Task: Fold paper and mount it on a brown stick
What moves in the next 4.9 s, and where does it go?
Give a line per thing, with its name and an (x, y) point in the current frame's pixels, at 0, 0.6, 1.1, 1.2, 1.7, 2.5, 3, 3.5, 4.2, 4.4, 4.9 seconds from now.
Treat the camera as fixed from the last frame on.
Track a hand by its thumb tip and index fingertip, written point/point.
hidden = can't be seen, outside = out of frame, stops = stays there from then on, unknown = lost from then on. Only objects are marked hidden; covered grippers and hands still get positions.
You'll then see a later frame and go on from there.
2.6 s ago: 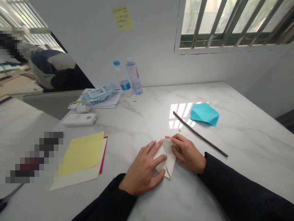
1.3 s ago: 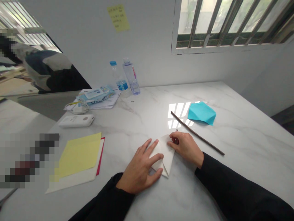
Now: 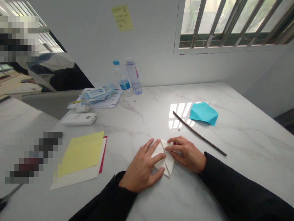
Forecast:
white paper sheet: (164, 157) (163, 158) (166, 158) (167, 158) (165, 152) (164, 154) (161, 148) (159, 148) (159, 151) (157, 152) (158, 154)
left hand: (161, 168)/(166, 158) (160, 168)/(164, 158) (159, 167)/(164, 160) (159, 167)/(164, 160) (156, 160)/(149, 140) (149, 152)/(146, 138) (149, 153)/(143, 141) (144, 149)/(138, 140) (150, 149)/(153, 145) (150, 150)/(153, 144) (151, 148)/(154, 142)
right hand: (171, 152)/(165, 151) (172, 153)/(164, 149) (176, 148)/(169, 143) (177, 148)/(169, 142) (179, 146)/(175, 130) (172, 140)/(174, 144) (175, 139)/(179, 144) (174, 141)/(173, 136) (173, 146)/(167, 145) (169, 148)/(164, 146) (169, 150)/(164, 148)

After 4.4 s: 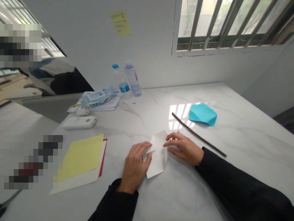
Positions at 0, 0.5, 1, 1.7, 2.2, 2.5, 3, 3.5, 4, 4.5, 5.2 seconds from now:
white paper sheet: (157, 154) (157, 156) (157, 159) (158, 158) (158, 158) (158, 158) (160, 162) (158, 166) (161, 162) (164, 159) (166, 160)
left hand: (150, 152)/(153, 146) (150, 150)/(154, 144) (153, 148)/(156, 143) (154, 149)/(157, 144) (154, 150)/(158, 144) (154, 150)/(159, 145) (158, 156)/(160, 145) (155, 162)/(150, 147) (149, 166)/(144, 158) (150, 165)/(154, 160) (156, 166)/(163, 156)
right hand: (169, 149)/(164, 148) (169, 152)/(163, 150) (171, 156)/(165, 151) (170, 159)/(167, 158) (167, 158)/(166, 152) (166, 158)/(165, 156) (168, 162)/(165, 159) (165, 173)/(164, 157) (176, 161)/(173, 146) (180, 159)/(170, 146) (176, 162)/(169, 155)

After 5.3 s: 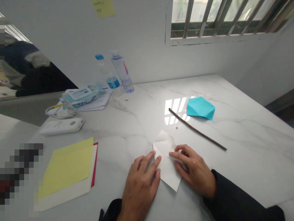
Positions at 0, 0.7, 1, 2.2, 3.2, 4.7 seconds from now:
white paper sheet: (166, 160) (167, 160) (167, 160) (168, 160) (168, 160) (167, 153)
left hand: (157, 168)/(162, 157) (159, 170)/(166, 156) (159, 170)/(167, 156) (160, 170)/(168, 157) (161, 170)/(168, 156) (163, 174)/(168, 157)
right hand: (178, 161)/(169, 156) (177, 160)/(169, 156) (177, 160)/(169, 155) (177, 160)/(170, 158) (177, 161)/(170, 161) (169, 140)/(163, 131)

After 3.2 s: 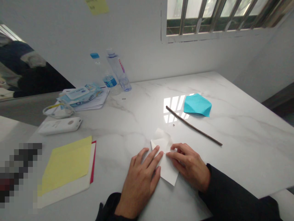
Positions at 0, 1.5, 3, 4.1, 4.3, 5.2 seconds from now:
white paper sheet: (164, 157) (163, 150) (163, 152) (162, 153) stops
left hand: (157, 166)/(164, 152) (159, 170)/(165, 154) (161, 169)/(161, 156) (160, 171)/(161, 155) stops
right hand: (173, 157)/(166, 157) (165, 137)/(160, 128) (171, 152)/(168, 152) (173, 157)/(163, 154) stops

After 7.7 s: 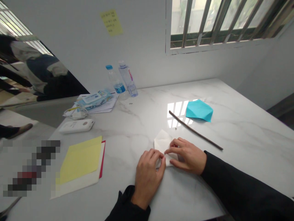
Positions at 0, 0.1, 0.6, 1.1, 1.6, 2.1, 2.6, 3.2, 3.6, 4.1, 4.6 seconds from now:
left hand: (163, 158)/(164, 161) (163, 157)/(164, 160) (162, 157)/(163, 161) (159, 168)/(161, 162) (157, 168)/(160, 162) (160, 167)/(162, 155) (160, 168)/(163, 156) (158, 167)/(160, 163) (159, 166)/(160, 167) (159, 162)/(159, 166) (158, 161)/(159, 164)
right hand: (171, 162)/(165, 155) (171, 162)/(165, 155) (173, 170)/(165, 154) (173, 170)/(164, 154) (176, 170)/(165, 154) (176, 170)/(165, 153) (176, 169)/(164, 152) (175, 169)/(163, 155) (174, 168)/(163, 155) (174, 169)/(164, 155) (175, 168)/(172, 158)

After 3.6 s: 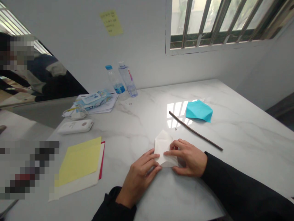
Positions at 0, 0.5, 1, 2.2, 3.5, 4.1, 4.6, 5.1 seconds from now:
left hand: (159, 167)/(160, 168) (159, 163)/(159, 167) (158, 162)/(159, 165) (158, 164)/(167, 158) (161, 166)/(166, 158) stops
right hand: (174, 169)/(163, 156) (175, 170)/(164, 155) (176, 169)/(172, 159) (174, 165)/(169, 158) (175, 165)/(167, 157) (175, 167)/(166, 153) (178, 166)/(169, 160) (177, 166)/(168, 159)

